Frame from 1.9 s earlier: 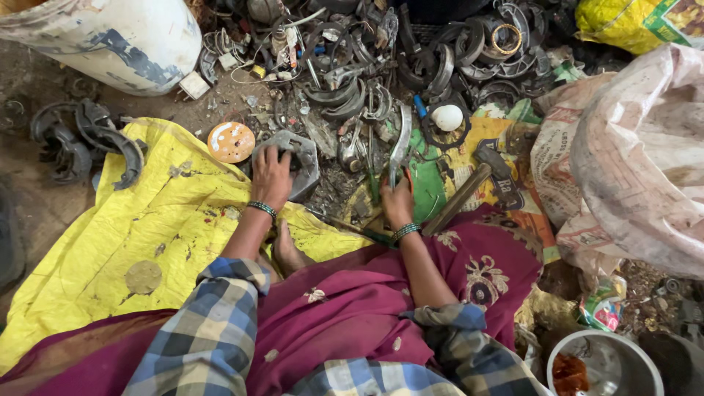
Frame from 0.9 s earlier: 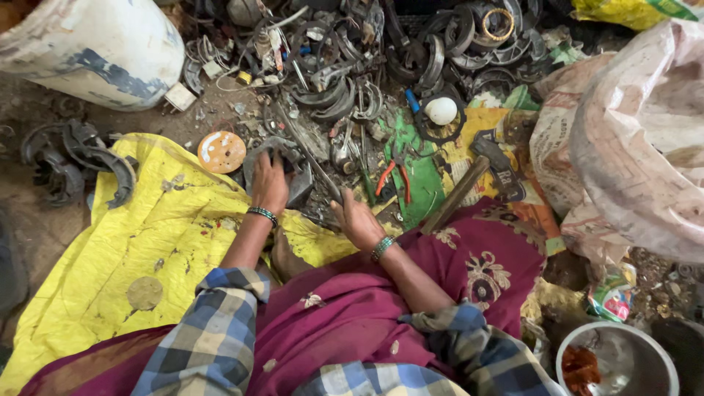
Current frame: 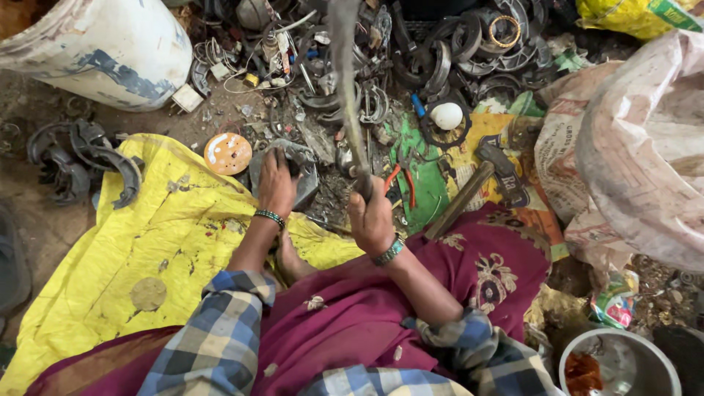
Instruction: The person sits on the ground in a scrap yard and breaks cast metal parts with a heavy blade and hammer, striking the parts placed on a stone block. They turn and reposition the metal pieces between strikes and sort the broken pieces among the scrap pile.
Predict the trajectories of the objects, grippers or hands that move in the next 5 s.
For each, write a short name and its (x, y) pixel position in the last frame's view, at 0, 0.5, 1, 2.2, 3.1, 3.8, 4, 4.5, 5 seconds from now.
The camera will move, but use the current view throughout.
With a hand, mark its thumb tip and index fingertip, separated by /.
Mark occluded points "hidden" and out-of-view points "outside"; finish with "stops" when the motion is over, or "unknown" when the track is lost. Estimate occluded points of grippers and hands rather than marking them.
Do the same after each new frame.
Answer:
curved heavy steel blade: (349, 99) (379, 90) (357, 89) (369, 88) (355, 83) (431, 82) (377, 96) (315, 156) (450, 83)
left hand: (300, 176)/(278, 148) (301, 175)/(278, 148) (303, 173)/(277, 148) (299, 173)/(276, 145) (302, 173)/(279, 145) (283, 169)/(282, 143) (290, 173)/(290, 149) (300, 174)/(289, 156) (313, 183)/(284, 149)
right hand: (351, 198)/(358, 185) (360, 192)/(362, 187) (361, 198)/(361, 193) (354, 194)/(353, 189) (364, 179)/(362, 177) (392, 185)/(381, 175) (367, 201)/(361, 195) (336, 200)/(343, 204) (395, 188)/(379, 180)

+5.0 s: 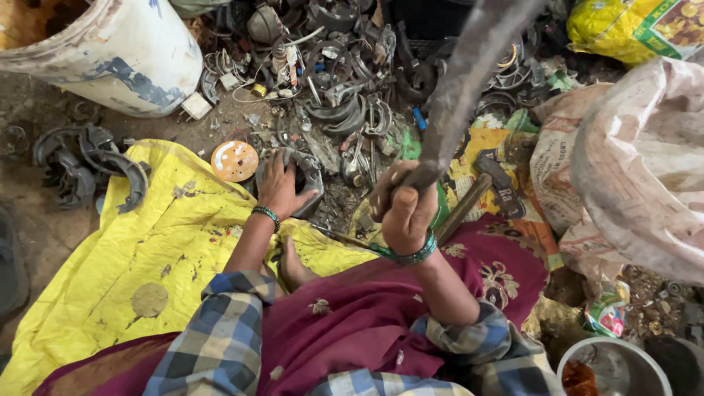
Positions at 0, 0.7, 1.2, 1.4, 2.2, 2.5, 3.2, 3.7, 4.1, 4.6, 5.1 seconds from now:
curved heavy steel blade: (456, 97) (370, 105) (458, 97) (328, 162) (340, 148) (344, 148) (317, 173) (316, 173) (327, 143) (340, 149) (331, 149)
left hand: (316, 191)/(288, 157) (320, 195)/(288, 148) (321, 198)/(284, 150) (323, 196)/(284, 147) (294, 192)/(294, 168) (288, 183)/(290, 166) (296, 188)/(290, 175) (294, 189)/(288, 176) (295, 191)/(292, 177) (294, 189)/(299, 165) (297, 186)/(292, 179)
right hand: (403, 195)/(386, 187) (358, 199)/(356, 197) (395, 195)/(378, 188) (340, 200)/(344, 202) (355, 204)/(357, 216) (356, 200)/(358, 211) (335, 216)/(339, 227) (337, 214)/(342, 211) (345, 216)/(345, 216) (351, 202)/(352, 209) (346, 208)/(350, 213)

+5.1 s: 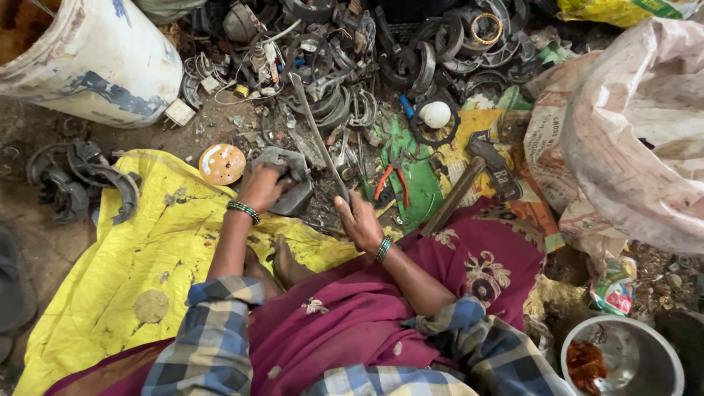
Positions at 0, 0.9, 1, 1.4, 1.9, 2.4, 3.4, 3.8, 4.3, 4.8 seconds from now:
curved heavy steel blade: (319, 141) (309, 161) (317, 144) (308, 160) (309, 158) (320, 130) (322, 127) (344, 106) (333, 109) (322, 138)
left hand: (289, 182)/(285, 175) (275, 159)/(272, 162) (279, 161)/(275, 166) (280, 157)/(275, 150) (280, 160)/(275, 150) (274, 160)/(271, 149) (276, 150)/(272, 142) (279, 150)/(271, 137) (281, 161)/(270, 146) (283, 163)/(285, 156)
right hand: (339, 199)/(344, 204) (329, 207)/(332, 213) (337, 203)/(337, 205) (332, 204)/(334, 198) (331, 199)/(335, 202) (343, 200)/(344, 201) (343, 200)/(344, 205) (354, 201)/(349, 196) (351, 190)/(347, 186) (343, 196)/(344, 199)

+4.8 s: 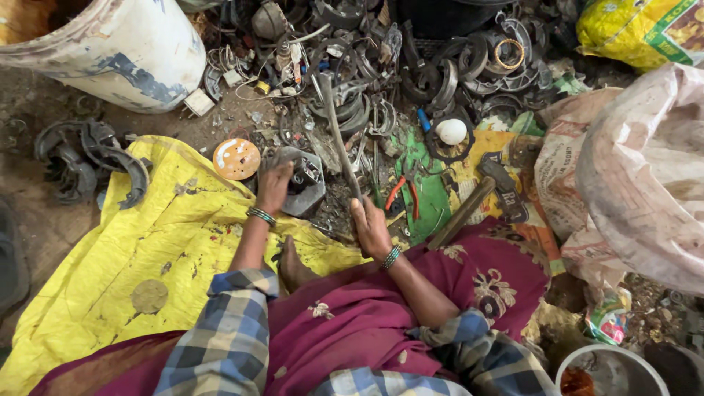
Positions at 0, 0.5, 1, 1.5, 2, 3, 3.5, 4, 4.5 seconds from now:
curved heavy steel blade: (339, 143) (350, 141) (342, 145) (319, 176) (314, 164) (335, 163) (329, 165) (329, 160) (327, 159)
small dark cast metal part: (301, 175) (300, 182) (300, 175) (294, 170) (296, 163) (303, 160) (303, 158) (303, 154) (299, 148)
left hand: (295, 163)/(297, 156) (307, 199)/(307, 155) (312, 191)/(301, 161) (312, 180)/(299, 161) (313, 177)/(295, 149) (314, 167)/(307, 138) (313, 169)/(307, 149) (314, 167)/(310, 146) (313, 164)/(315, 140)
right hand: (354, 202)/(353, 206) (360, 198)/(359, 205) (355, 203)/(356, 209) (334, 208)/(343, 212) (332, 206)/(340, 209) (342, 203)/(353, 203) (343, 214)/(355, 203) (345, 212)/(357, 203) (348, 209)/(354, 200)

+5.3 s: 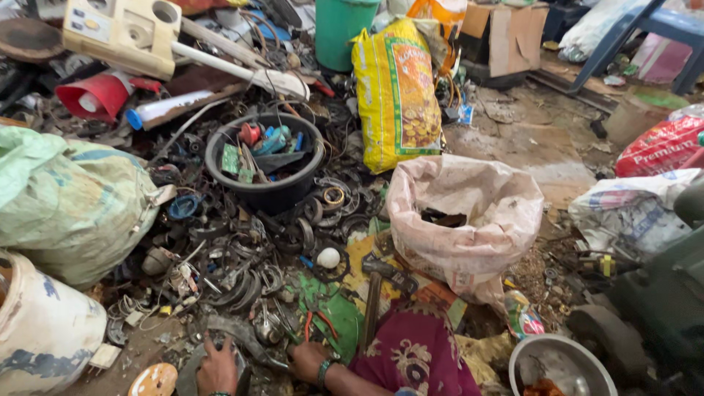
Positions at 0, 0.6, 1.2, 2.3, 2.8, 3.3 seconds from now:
left hand: (237, 346)/(231, 327) (234, 348)/(230, 332) (214, 367)/(227, 327) (221, 361)/(226, 335) (231, 357)/(228, 329) (233, 349)/(231, 332)
right hand: (289, 364)/(292, 360) (288, 366)/(294, 359) (296, 194)/(307, 184) (417, 85)/(428, 59) (332, 277)/(322, 266) (337, 351)/(335, 337)

